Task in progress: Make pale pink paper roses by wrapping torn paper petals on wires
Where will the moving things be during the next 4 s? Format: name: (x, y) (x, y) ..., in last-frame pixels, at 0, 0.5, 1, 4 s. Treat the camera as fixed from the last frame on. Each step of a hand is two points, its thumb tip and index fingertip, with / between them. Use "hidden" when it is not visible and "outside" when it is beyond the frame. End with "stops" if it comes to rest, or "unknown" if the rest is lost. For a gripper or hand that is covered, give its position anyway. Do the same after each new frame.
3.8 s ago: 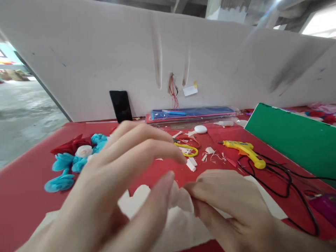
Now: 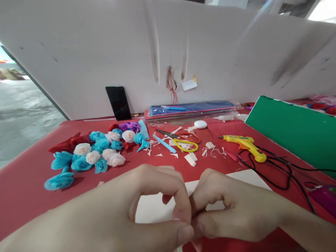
right hand: (188, 234)/outside (187, 228)/(196, 250) (185, 210)/(197, 228) (183, 190)/(182, 197)

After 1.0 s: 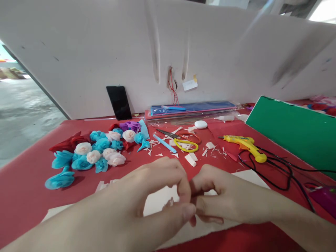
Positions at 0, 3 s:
left hand: (178, 194)/(183, 205) (149, 210)/(159, 233)
right hand: (186, 209)/(197, 228) (184, 190)/(182, 197)

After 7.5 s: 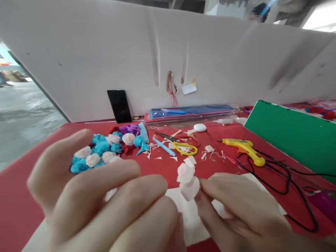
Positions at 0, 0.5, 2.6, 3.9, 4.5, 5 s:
pale pink paper rose on a wire stem: (187, 178) (184, 183) (175, 192) (167, 227) (190, 205) (193, 170)
left hand: (164, 203)/(165, 213) (166, 178)/(171, 194) (137, 168)/(166, 156) (182, 207)/(174, 230) (175, 184)/(187, 199) (186, 177)/(192, 186)
right hand: (197, 181)/(196, 203) (193, 189)/(199, 220) (191, 195)/(192, 218) (179, 205)/(177, 231) (189, 196)/(190, 213) (190, 169)/(190, 197)

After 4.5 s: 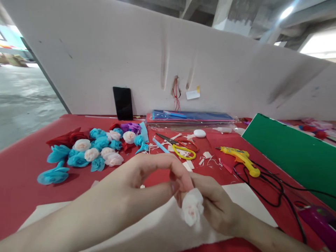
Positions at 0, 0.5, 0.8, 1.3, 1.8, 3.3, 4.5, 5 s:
pale pink paper rose on a wire stem: (192, 207) (196, 173) (190, 164) (187, 163) (187, 167) (206, 177) (198, 182) (199, 163)
left hand: (179, 186)/(189, 201) (189, 180)/(195, 189) (190, 171)/(197, 194) (188, 166)/(187, 197) (189, 168)/(191, 187) (190, 177)/(191, 187) (165, 152)/(175, 175) unknown
right hand: (192, 198)/(190, 216) (195, 172)/(191, 199) (191, 164)/(189, 190) (189, 171)/(183, 193) (192, 180)/(179, 188) (198, 183)/(193, 203) (197, 180)/(189, 187) (195, 167)/(186, 175)

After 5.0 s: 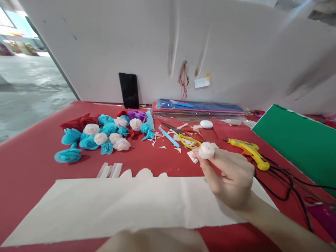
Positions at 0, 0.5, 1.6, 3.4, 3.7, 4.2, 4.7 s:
pale pink paper rose on a wire stem: (207, 150) (180, 165) (172, 170) (176, 168) (192, 184) (205, 185) (215, 170)
pale pink paper petal: (127, 174) (127, 174) (123, 176) (115, 173) (141, 177) (201, 156) (207, 154)
right hand: (203, 155)/(192, 162) (171, 175)/(167, 192) (167, 179)/(164, 192) (169, 175)/(165, 192) (179, 187)/(171, 194) (194, 182)/(185, 192) (204, 172)/(195, 189)

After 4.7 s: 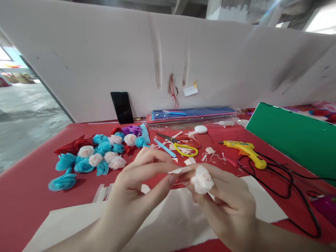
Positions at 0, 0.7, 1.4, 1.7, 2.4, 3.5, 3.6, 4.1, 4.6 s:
pale pink paper rose on a wire stem: (202, 180) (196, 211) (178, 230) (165, 242) (159, 240) (188, 159) (188, 158) (192, 164) (191, 169)
pale pink paper petal: (181, 170) (180, 173) (156, 215) hidden hidden (173, 163) (173, 163) (176, 163) (179, 170)
left hand: (176, 172)/(188, 180) (175, 175)/(195, 173) (170, 171)/(180, 184) (182, 206)/(185, 220) (177, 218)/(183, 231) (167, 167)/(161, 182) (163, 164)/(164, 167) (172, 160)/(178, 165) (177, 169)/(179, 171)
right hand: (193, 183)/(184, 203) (188, 200)/(177, 194) (169, 234)/outside (165, 238)/outside (168, 234)/outside (180, 171)/(178, 187) (180, 168)/(178, 185) (179, 173)/(173, 184) (176, 182)/(170, 203)

